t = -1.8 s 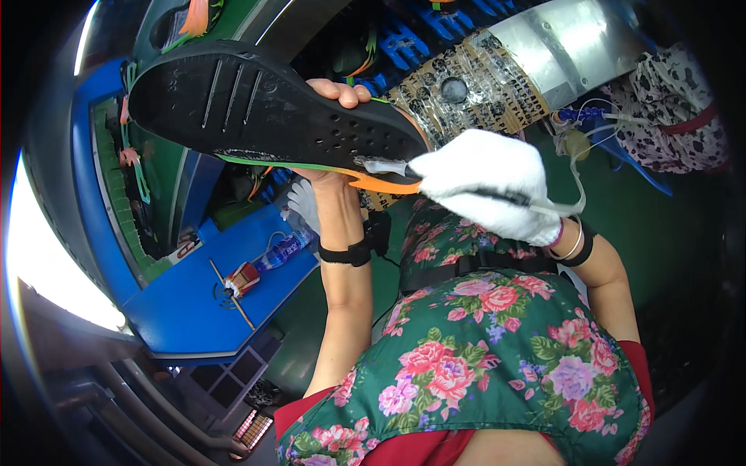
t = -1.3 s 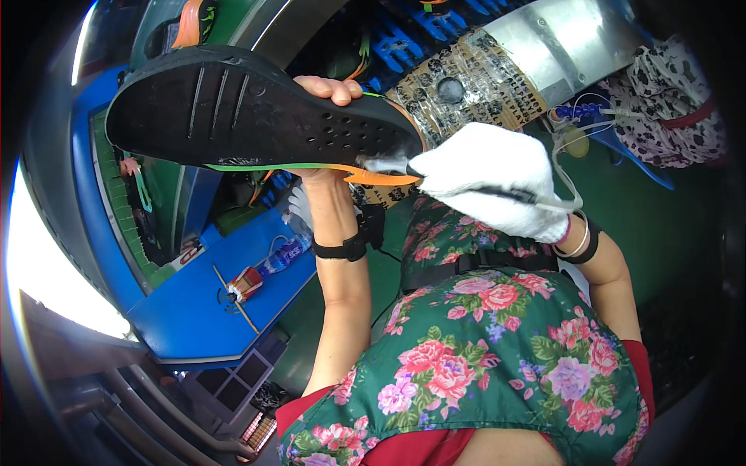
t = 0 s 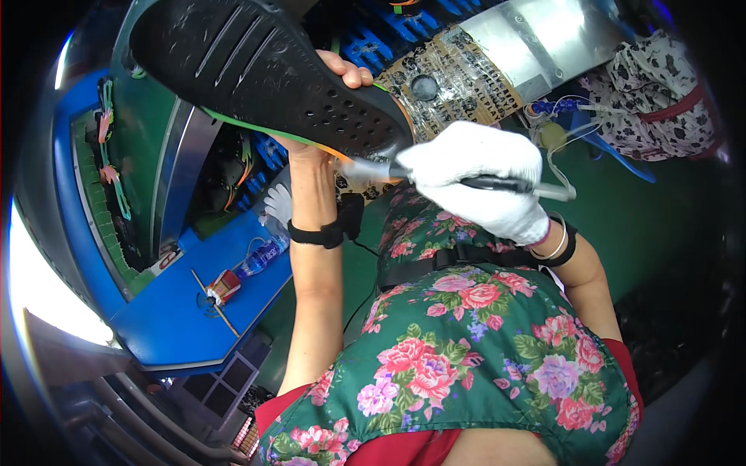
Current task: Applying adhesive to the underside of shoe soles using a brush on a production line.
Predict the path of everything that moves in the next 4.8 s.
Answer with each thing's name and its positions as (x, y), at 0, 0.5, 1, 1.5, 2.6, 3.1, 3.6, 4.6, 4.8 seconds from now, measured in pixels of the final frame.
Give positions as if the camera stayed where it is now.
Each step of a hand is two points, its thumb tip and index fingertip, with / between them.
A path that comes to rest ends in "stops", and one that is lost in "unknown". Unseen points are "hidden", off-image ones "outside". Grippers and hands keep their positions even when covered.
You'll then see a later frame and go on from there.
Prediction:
glue brush with feed tube: (420, 176) (407, 215) (409, 196) (438, 122) (402, 60) (361, 107) (374, 118) (409, 205) (401, 165)
black sole with orange and green trim: (274, 84) (330, 95) (377, 88) (387, 91) (383, 94) (327, 65) (284, 53) (305, 85) (327, 82)
left hand: (232, 101)/(319, 61) (254, 67)/(358, 40) (306, 55)/(383, 65) (364, 111)/(392, 98) (354, 124)/(408, 92) (304, 100)/(373, 53) (272, 91)/(339, 26) (251, 111)/(355, 51) (262, 94)/(369, 55)
right hand: (425, 187)/(420, 179) (418, 238)/(393, 237) (409, 218)/(392, 211) (428, 144)/(410, 129) (408, 100)/(372, 68) (385, 129)/(350, 112) (388, 159)/(360, 137) (416, 211)/(395, 201) (418, 197)/(390, 193)

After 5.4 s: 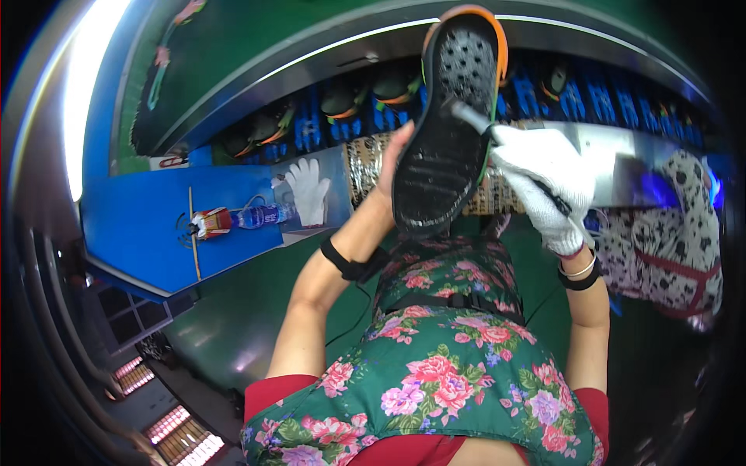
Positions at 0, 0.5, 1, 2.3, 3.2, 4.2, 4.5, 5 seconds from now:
glue brush with feed tube: (507, 146) (503, 163) (524, 170) (553, 143) (495, 188) (487, 190) (484, 200) (478, 216)
black sole with orange and green trim: (449, 128) (170, 113) (173, 81) hidden hidden hidden hidden hidden
black sole with orange and green trim: hidden hidden outside (478, 178) (449, 148) (421, 119) (410, 108) (407, 100)
left hand: (400, 119)/(465, 122) (169, 115)/(206, 67) outside (414, 158)/(486, 154) (411, 140)/(479, 141) (369, 107)/(474, 124) (355, 104)/(463, 110) (369, 104)/(459, 102)
right hand: (505, 168)/(501, 157) (509, 176)/(509, 156) (538, 176)/(535, 160) (525, 182)/(527, 143) (499, 203)/(501, 181) (474, 220)/(474, 195) (480, 221)/(481, 202) (477, 229)/(477, 215)

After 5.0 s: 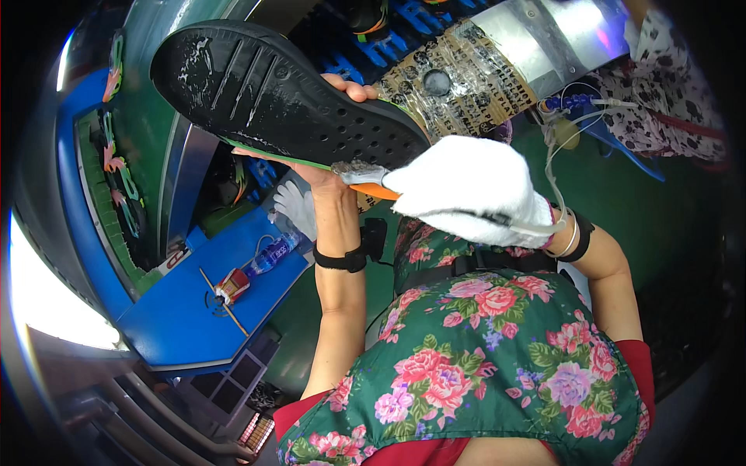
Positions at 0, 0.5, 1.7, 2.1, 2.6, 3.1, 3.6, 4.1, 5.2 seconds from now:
glue brush with feed tube: (414, 190) (428, 182) (415, 176) (454, 176) (450, 198) (450, 191) (464, 172) (448, 201) (478, 124)
black sole with orange and green trim: (289, 111) (282, 107) (296, 79) (303, 70) (308, 72) (309, 72) (330, 60) (388, 63) (409, 106)
left hand: (247, 151)/(326, 82) (230, 172)/(329, 82) (232, 140)/(339, 50) (235, 137)/(359, 55) (234, 108)/(362, 68) (241, 116)/(362, 68) (238, 102)/(380, 44) (281, 58)/(396, 29) (390, 108)/(425, 98)
right hand: (424, 203)/(410, 192) (438, 201)/(431, 195) (437, 198)/(432, 189) (462, 189)/(451, 175) (452, 208)/(447, 201) (456, 211)/(446, 195) (467, 189)/(465, 176) (446, 217)/(427, 215) (471, 144)/(454, 128)

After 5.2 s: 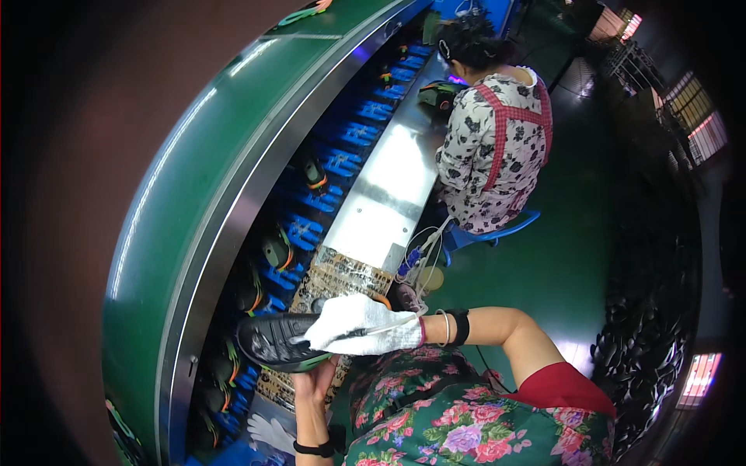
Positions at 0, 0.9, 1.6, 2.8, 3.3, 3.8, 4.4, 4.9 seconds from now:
glue brush with feed tube: (329, 337) (277, 316) (276, 346) (291, 368) (310, 387) (324, 394) (294, 354) (303, 341)
black sole with orange and green trim: (305, 336) (299, 341) (272, 344) (227, 347) (235, 344) (256, 338) (271, 336) (199, 415)
left hand: (294, 342)/(313, 325) (272, 369)/(298, 329) (256, 370)/(275, 332) (216, 367)/(235, 310) (214, 370)/(252, 315) (224, 357)/(274, 322) (237, 353)/(272, 320) (199, 464)/(212, 403)
right hand: (331, 349)/(317, 346) (288, 339)/(261, 330) (290, 364)/(264, 362) (302, 387)/(279, 383) (321, 397)/(303, 393) (343, 401)/(321, 408) (303, 355)/(292, 353) (320, 343)/(307, 334)

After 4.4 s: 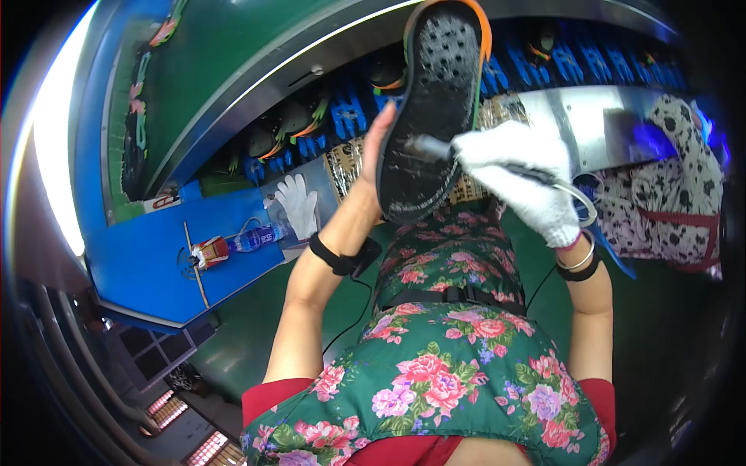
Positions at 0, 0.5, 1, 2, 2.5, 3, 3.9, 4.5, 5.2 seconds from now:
glue brush with feed tube: (476, 157) (498, 155) (524, 188) (648, 163) (642, 144) (638, 143) (616, 166) (639, 166) (584, 130)
black sole with orange and green trim: (434, 114) (268, 134) hidden hidden hidden hidden hidden hidden hidden
left hand: (377, 99)/(449, 102) (209, 197)/(299, 130) (187, 144)/(201, 117) unknown
right hand: (480, 167)/(476, 154) (512, 175)/(515, 155) (532, 195)/(528, 179) (649, 177)/(653, 168) (684, 106)/(690, 115) (647, 136)/(649, 134) (617, 176)/(620, 166) (640, 176)/(641, 165) (591, 143)/(593, 130)

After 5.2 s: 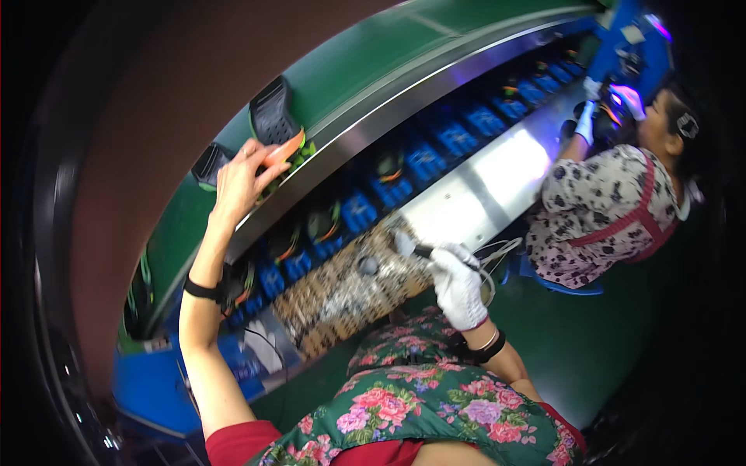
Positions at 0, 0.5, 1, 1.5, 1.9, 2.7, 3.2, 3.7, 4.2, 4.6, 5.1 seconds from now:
glue brush with feed tube: (428, 252) (358, 284) (341, 295) (281, 321) (281, 305) (285, 347) (286, 326) (291, 350) (300, 351) (297, 359) (306, 359)
black sole with orange and green trim: (214, 165) (185, 236) (217, 290) (285, 315) (289, 320) (300, 319) (291, 317) (279, 311) (261, 311) (250, 316) (244, 317)
black sole with orange and green trim: (275, 120) (225, 203) (225, 203) (225, 203) (225, 203) (225, 203) hidden hidden hidden hidden hidden
left hand: (286, 165)/(279, 146) (204, 243)/(192, 238) (244, 306)/(224, 287) (301, 337)/(306, 307) (268, 324)/(292, 294) (285, 331)/(322, 302) (273, 324)/(313, 297) (267, 317)/(310, 296) (243, 327)/(297, 306) (243, 330)/(286, 306) (227, 331)/(274, 303)
right hand: (439, 258)/(437, 246) (372, 283)/(367, 273) (350, 296)/(345, 278) (293, 329)/(283, 312) (298, 319)/(279, 309) (298, 358)/(275, 349) (292, 351)/(273, 344) (298, 358)/(282, 352) (308, 368)/(290, 362) (306, 370)/(290, 363) (316, 369)/(300, 366)

